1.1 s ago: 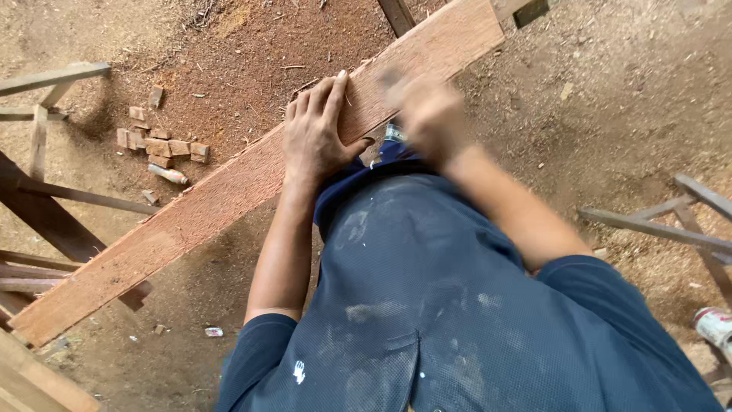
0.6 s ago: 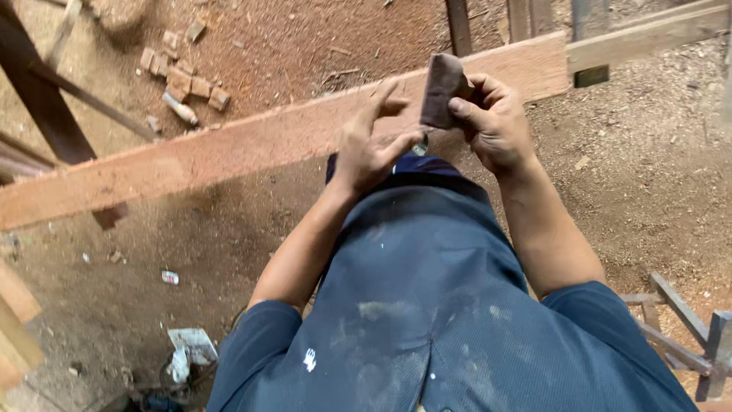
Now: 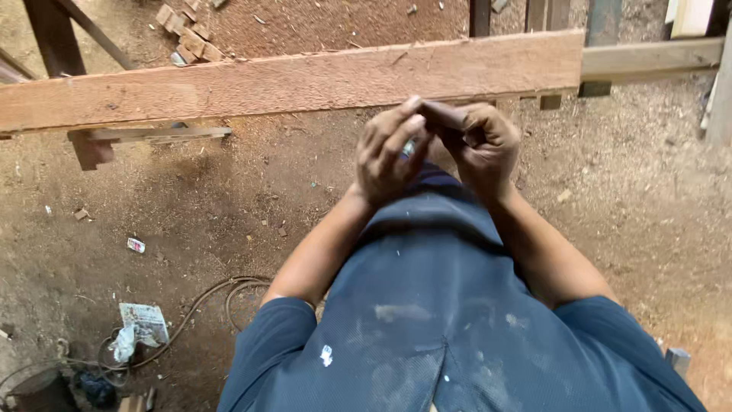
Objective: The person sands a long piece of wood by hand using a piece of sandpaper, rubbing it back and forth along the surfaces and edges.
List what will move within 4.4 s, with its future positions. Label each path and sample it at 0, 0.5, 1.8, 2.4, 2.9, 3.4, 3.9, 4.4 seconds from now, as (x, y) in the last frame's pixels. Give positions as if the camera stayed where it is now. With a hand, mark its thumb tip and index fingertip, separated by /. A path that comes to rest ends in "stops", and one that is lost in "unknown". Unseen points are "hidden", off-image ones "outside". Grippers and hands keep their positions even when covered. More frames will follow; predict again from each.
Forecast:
folded piece of sandpaper: (441, 116) (465, 102) (432, 30) (525, 33) (481, 27) (454, 27) (491, 37) (558, 14)
left hand: (435, 131)/(431, 116) (455, 109)/(457, 93) (434, 26)/(433, 28) (481, 20)/(493, 11) (455, 14)/(461, 9) (446, 12)/(443, 12) (482, 18)/(484, 16) (526, 25)/(529, 16)
right hand: (440, 125)/(459, 126) (486, 95)/(479, 99) (560, 14)/outside outside outside (580, 4)/outside (574, 5)/outside (559, 17)/(553, 6)

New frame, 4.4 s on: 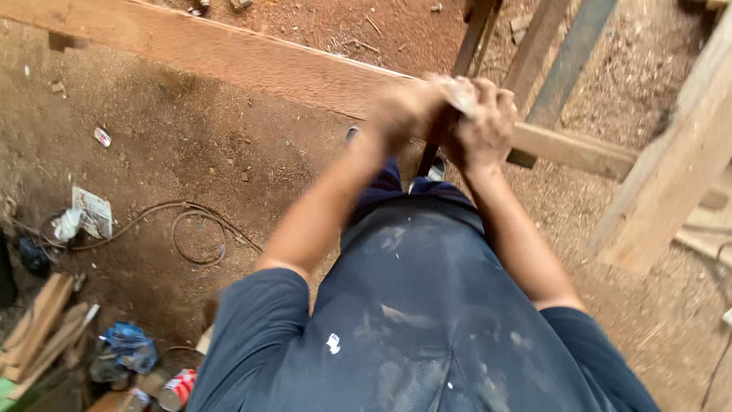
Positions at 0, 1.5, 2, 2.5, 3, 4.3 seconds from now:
folded piece of sandpaper: (456, 97) (352, 87) (335, 93) (385, 106) (357, 99) (243, 57)
left hand: (426, 94)/(432, 87) (321, 101)/(332, 97) (319, 98)/(332, 93) (330, 107)/(344, 99) (335, 113)/(347, 107) (221, 51)/(240, 43)
right hand: (463, 99)/(466, 86) (408, 141)/(422, 56) (409, 140)/(421, 58) (412, 138)/(421, 51) (421, 122)/(423, 54) (417, 160)/(429, 89)

